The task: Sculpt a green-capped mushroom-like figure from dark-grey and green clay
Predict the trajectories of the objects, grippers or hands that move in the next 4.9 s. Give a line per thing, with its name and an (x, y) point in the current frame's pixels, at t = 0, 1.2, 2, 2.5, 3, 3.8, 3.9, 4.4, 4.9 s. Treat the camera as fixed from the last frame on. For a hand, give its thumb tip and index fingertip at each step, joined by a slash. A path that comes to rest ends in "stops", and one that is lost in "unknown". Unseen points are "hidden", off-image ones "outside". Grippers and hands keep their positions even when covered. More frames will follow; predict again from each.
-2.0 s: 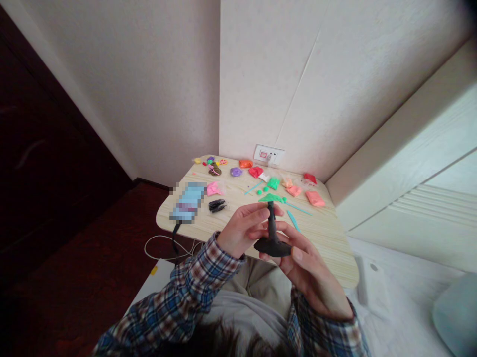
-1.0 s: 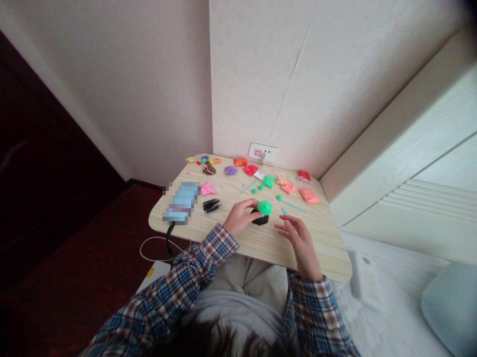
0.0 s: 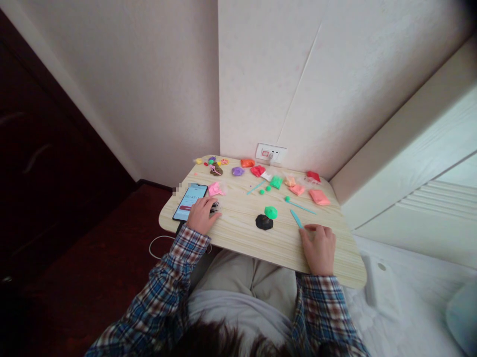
bag of dark-grey clay: (214, 207) (248, 216) (254, 220) (253, 222) (250, 222) (236, 207) (239, 209) (258, 222) (257, 227)
light blue plastic clay knife: (297, 220) (277, 225) (273, 228) (270, 232) (261, 236) (317, 225) (309, 227) stops
left hand: (220, 213)/(220, 201) (254, 225)/(260, 212) (260, 224)/(257, 217) (262, 229)/(255, 219) (257, 225)/(246, 222) (241, 209)/(235, 205) (245, 212)/(239, 208) (266, 227)/(254, 226) (268, 231)/(253, 231)
right hand: (303, 230)/(305, 228) (287, 231)/(272, 228) (278, 231)/(269, 232) (274, 235)/(271, 245) (263, 236)/(261, 249) (318, 232)/(311, 229) (310, 231)/(306, 227) (274, 228)/(270, 223) (265, 234)/(264, 230)

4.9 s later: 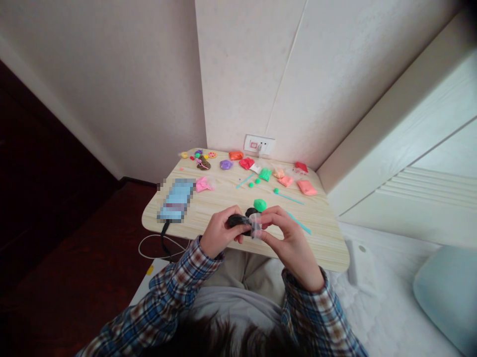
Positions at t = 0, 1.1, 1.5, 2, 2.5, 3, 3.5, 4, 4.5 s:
bag of dark-grey clay: (244, 224) (232, 221) (236, 225) (219, 212) (215, 198) stops
small dark-grey clay piece: hidden (251, 230) (248, 238) (310, 223) (291, 230) (287, 231) (284, 232) stops
left hand: (256, 226)/(241, 227) (245, 225)/(237, 221) (246, 229)/(237, 225) (226, 212)/(221, 207) (219, 200)/(213, 190) (213, 200)/(211, 187) (226, 217)/(234, 211) (259, 248)/(269, 243) (280, 259)/(280, 234)
right hand: (253, 230)/(252, 225) (253, 230)/(246, 225) (247, 239)/(246, 233) (310, 221)/(309, 220) (294, 241)/(290, 230) (279, 252)/(281, 230) (274, 249)/(277, 227) (287, 239)/(282, 217) (312, 230)/(303, 216)

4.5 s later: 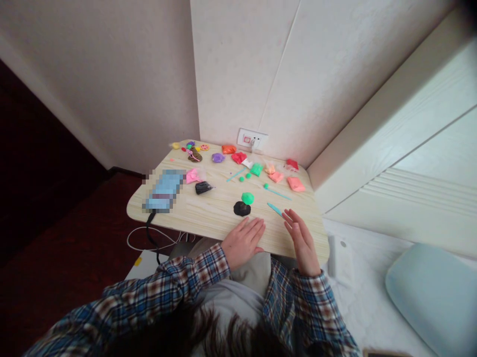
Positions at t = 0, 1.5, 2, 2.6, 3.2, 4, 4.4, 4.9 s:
light blue plastic clay knife: (277, 210) (278, 212) (273, 215) (271, 216) (273, 217) (272, 217) (271, 219) (269, 223)
left hand: (263, 252)/(265, 228) (267, 242)/(266, 226) (265, 235)/(266, 220) (261, 235)/(266, 229) stops
right hand: (295, 224)/(288, 211) (283, 219)/(280, 225) (276, 224)/(278, 229) (277, 222)/(279, 228) (276, 220)/(280, 226) (276, 219)/(281, 225) (277, 220)/(281, 225) (277, 224)/(280, 227)

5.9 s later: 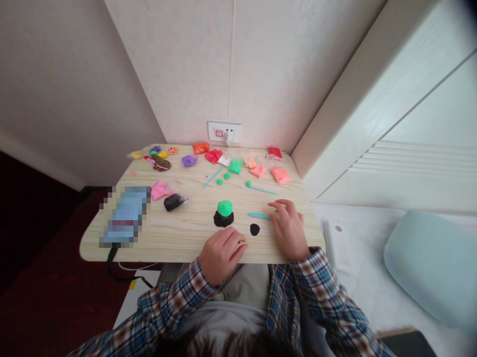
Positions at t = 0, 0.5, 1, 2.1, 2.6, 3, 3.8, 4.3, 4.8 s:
green-capped dark clay mushroom: (224, 213) (224, 213) (224, 213) (222, 213) (230, 218) (234, 218) (226, 219) stops
small dark-grey clay piece: (255, 229) (255, 229) (254, 229) (251, 216) (230, 226) (228, 220) (222, 218) stops
left hand: (246, 243)/(245, 245) (235, 251)/(237, 253) (233, 250)/(235, 253) (222, 213)/(226, 210) (231, 226)/(235, 217) (226, 224)/(235, 216) (227, 224)/(232, 219) (226, 223)/(231, 219) (227, 227)/(230, 221)
right hand: (273, 214)/(268, 205) (263, 233)/(255, 224) (257, 225)/(256, 226) (258, 210)/(257, 209) (240, 216)/(241, 214) (240, 210)/(254, 207) (231, 210)/(247, 211) (232, 211)/(248, 212) (232, 211)/(249, 215)

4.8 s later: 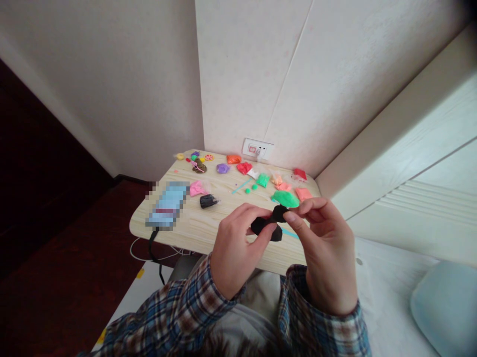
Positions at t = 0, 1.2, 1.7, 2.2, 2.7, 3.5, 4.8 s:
small dark-grey clay piece: (279, 213) (274, 203) hidden hidden hidden hidden hidden
left hand: (274, 224)/(277, 220) (275, 212)/(280, 211) (274, 212)/(279, 216) (262, 200)/(264, 196) (270, 209)/(267, 201) (274, 209)/(274, 204) (277, 216)/(273, 210)
right hand: (285, 211)/(299, 216) (307, 245)/(282, 224) (276, 226)/(273, 221) (268, 221)/(270, 221) (267, 223)/(269, 223) (266, 227)/(269, 227) (268, 227)/(269, 227)

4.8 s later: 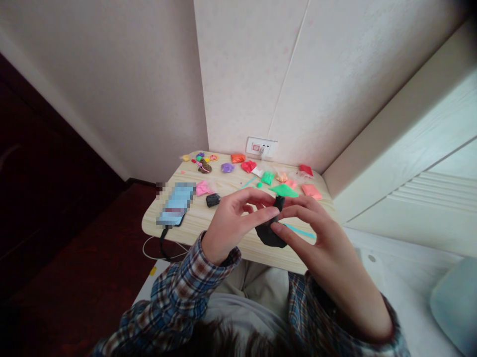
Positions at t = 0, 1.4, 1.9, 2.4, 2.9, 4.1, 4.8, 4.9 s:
green-capped dark clay mushroom: (277, 215) (280, 225) (286, 228) (297, 236) (298, 233) (292, 221) (299, 231) (300, 231)
left hand: (279, 210)/(275, 205) (289, 214)/(284, 215) (297, 225)/(285, 215) (306, 232)/(294, 222) (315, 234)/(304, 225) (294, 215)/(292, 216) (302, 219)/(306, 224) (301, 220)/(305, 223)
right hand: (271, 221)/(272, 222) (289, 213)/(284, 210) (292, 216)/(284, 205) (311, 217)/(296, 205) (314, 217)/(297, 204) (296, 207)/(287, 207) (311, 208)/(288, 203) (311, 207)/(290, 207)

